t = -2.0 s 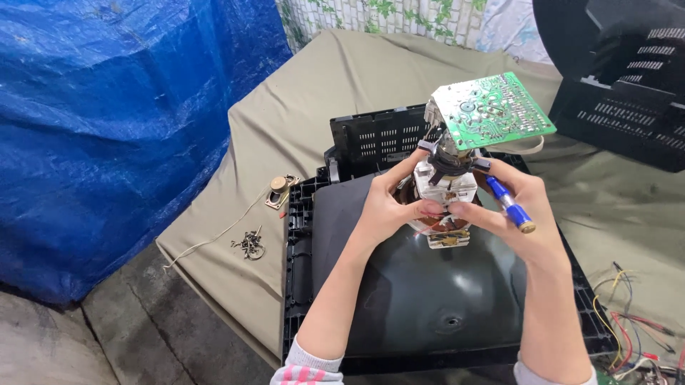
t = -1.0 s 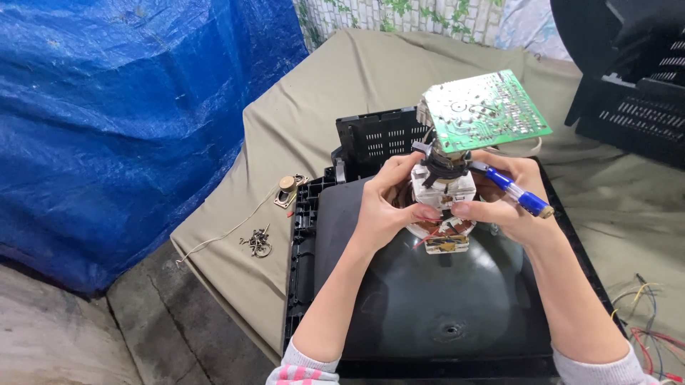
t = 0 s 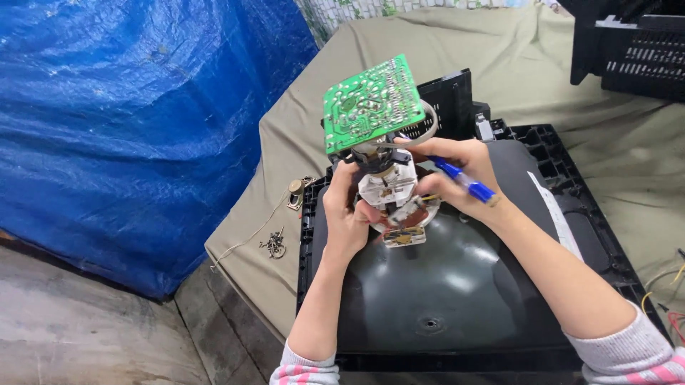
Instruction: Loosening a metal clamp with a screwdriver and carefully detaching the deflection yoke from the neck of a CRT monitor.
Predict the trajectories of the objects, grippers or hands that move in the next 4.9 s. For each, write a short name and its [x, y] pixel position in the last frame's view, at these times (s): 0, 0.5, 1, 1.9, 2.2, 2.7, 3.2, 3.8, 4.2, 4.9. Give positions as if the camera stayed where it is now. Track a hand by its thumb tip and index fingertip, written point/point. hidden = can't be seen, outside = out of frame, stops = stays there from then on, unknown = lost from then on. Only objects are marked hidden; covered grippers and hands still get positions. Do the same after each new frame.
deflection yoke with white plastic frame and copper coils: [394, 199] [397, 203] [378, 205] [371, 206] [362, 208] [359, 212] [366, 211] [374, 217] [367, 224] [378, 218]
blue-handled screwdriver: [462, 180] [455, 163] [442, 161] [441, 193] [426, 211] [417, 218] [417, 218] [378, 301] [393, 285] [406, 263]
left hand: [369, 211]/[369, 161] [315, 158]/[363, 154] [303, 168]/[329, 173] [276, 173]/[326, 196] [271, 178]/[323, 184] [266, 185]/[325, 177] [303, 185]/[347, 186] [351, 160]/[386, 153] [324, 184]/[383, 193] [340, 166]/[390, 172]
right hand: [412, 178]/[404, 144] [418, 145]/[419, 165] [402, 164]/[401, 172] [411, 162]/[423, 194] [403, 167]/[409, 200] [393, 191]/[392, 207] [388, 196]/[390, 190] [338, 266]/[393, 247] [357, 259]/[409, 233] [352, 259]/[406, 214]

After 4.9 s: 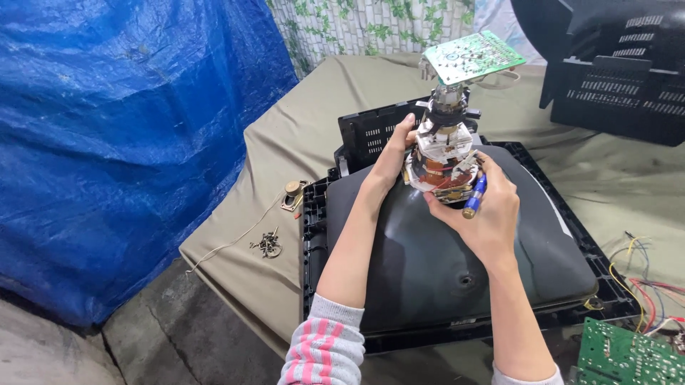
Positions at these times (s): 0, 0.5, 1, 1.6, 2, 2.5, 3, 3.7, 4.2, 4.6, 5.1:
left hand: [420, 112]/[447, 131] [335, 149]/[353, 150] [387, 156]/[405, 135] [394, 133]/[428, 123] [379, 135]/[424, 124] [349, 135]/[399, 132] [358, 131]/[399, 138] [405, 157]/[421, 146] [418, 203]/[405, 144] [415, 200]/[400, 135] [417, 196]/[389, 124]
right hand: [422, 198]/[475, 154] [593, 152]/[557, 162] [488, 165]/[481, 142] [426, 196]/[485, 141] [430, 198]/[490, 141] [481, 169]/[494, 133] [424, 197]/[497, 146] [434, 204]/[485, 131] [413, 199]/[452, 150] [418, 193]/[456, 149] [423, 192]/[460, 149]

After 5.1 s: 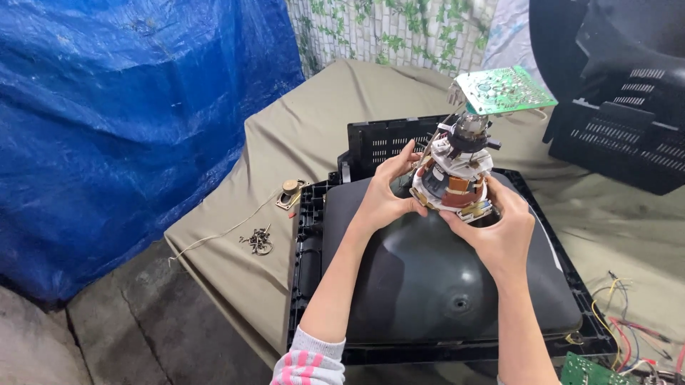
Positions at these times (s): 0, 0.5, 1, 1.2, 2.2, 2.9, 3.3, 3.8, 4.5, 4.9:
left hand: [431, 217]/[411, 141] [433, 215]/[420, 153] [440, 216]/[427, 159] [436, 215]/[425, 159] [412, 208]/[412, 145] [458, 137]/[456, 119] [453, 128]/[460, 128] [449, 129]/[458, 124] [450, 147]/[452, 134] [448, 141]/[444, 143]
right hand: [439, 215]/[482, 177] [448, 216]/[487, 175] [451, 217]/[488, 177] [499, 200]/[520, 163] [476, 148]/[482, 119] [510, 135]/[489, 126] [513, 131]/[492, 129] [511, 129]/[496, 131] [453, 177]/[497, 141] [445, 171]/[481, 146]

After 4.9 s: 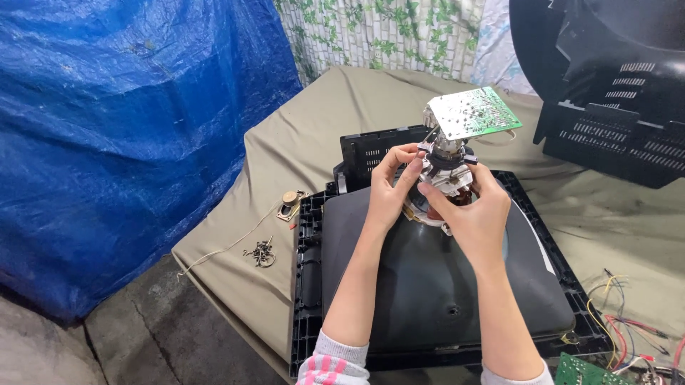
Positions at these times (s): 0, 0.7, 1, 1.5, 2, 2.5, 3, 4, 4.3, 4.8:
left hand: [422, 162]/[420, 163] [419, 154]/[435, 154] [419, 159]/[430, 155] [399, 151]/[417, 162] [386, 153]/[409, 166] [396, 153]/[420, 158] [368, 153]/[409, 173] [421, 208]/[432, 155] [442, 230]/[446, 165] [447, 216]/[443, 170]
right hand: [420, 191]/[454, 165] [414, 186]/[438, 162] [431, 194]/[463, 169] [448, 185]/[454, 158] [452, 182]/[455, 166] [434, 194]/[456, 163] [455, 190]/[448, 156] [486, 207]/[484, 175] [503, 192]/[488, 180] [508, 203]/[501, 176]

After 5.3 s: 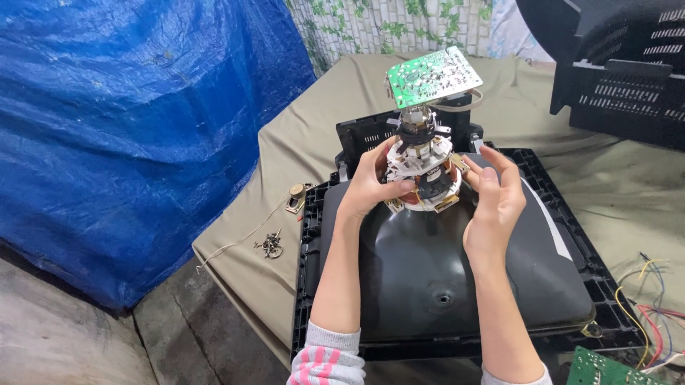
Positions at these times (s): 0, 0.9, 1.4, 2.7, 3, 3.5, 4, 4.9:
deflection yoke with white plastic frame and copper coils: [422, 174] [412, 169] [387, 171] [386, 172] [387, 174] [402, 171] [411, 173] [407, 168]
left hand: [421, 190]/[416, 141] [372, 151]/[391, 108] [382, 153]/[370, 113] [389, 153]/[377, 121] [390, 152]/[378, 121] [338, 121]/[375, 117] [376, 129]/[409, 135] [337, 124]/[379, 119]
right hand: [489, 171]/[483, 147] [464, 160]/[454, 147] [421, 119]/[405, 118] [440, 116]/[414, 127] [441, 118]/[420, 126] [461, 163]/[460, 147] [408, 213]/[463, 157] [413, 200]/[474, 137]

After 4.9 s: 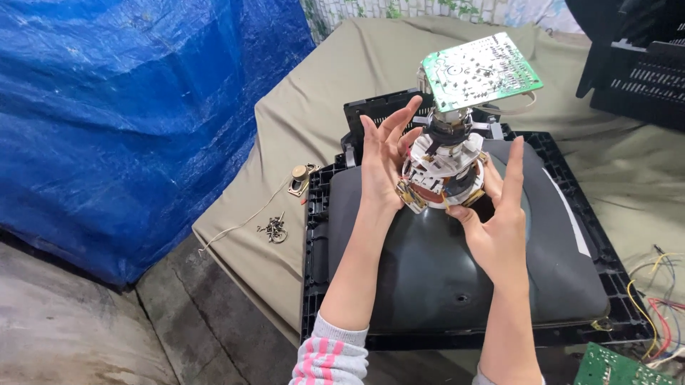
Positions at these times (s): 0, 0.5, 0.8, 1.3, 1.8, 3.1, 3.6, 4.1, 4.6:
deflection yoke with white plastic frame and copper coils: [443, 173] [442, 175] [438, 175] [441, 174] [457, 178] [474, 187] [460, 194] [444, 185] [438, 204]
left hand: [361, 118]/[408, 112] [375, 118]/[417, 110] [361, 128]/[395, 116] [351, 139]/[375, 126] [378, 144]/[387, 140] [461, 224]/[416, 160] [382, 182]/[416, 161] [348, 182]/[395, 189] [380, 200]/[392, 161]
right hand: [445, 205]/[522, 141] [450, 207]/[505, 150] [461, 205]/[501, 153] [463, 205]/[487, 158] [470, 206]/[495, 186] [490, 204]/[502, 190] [489, 207]/[494, 194] [494, 158]/[493, 166] [431, 239]/[485, 185]

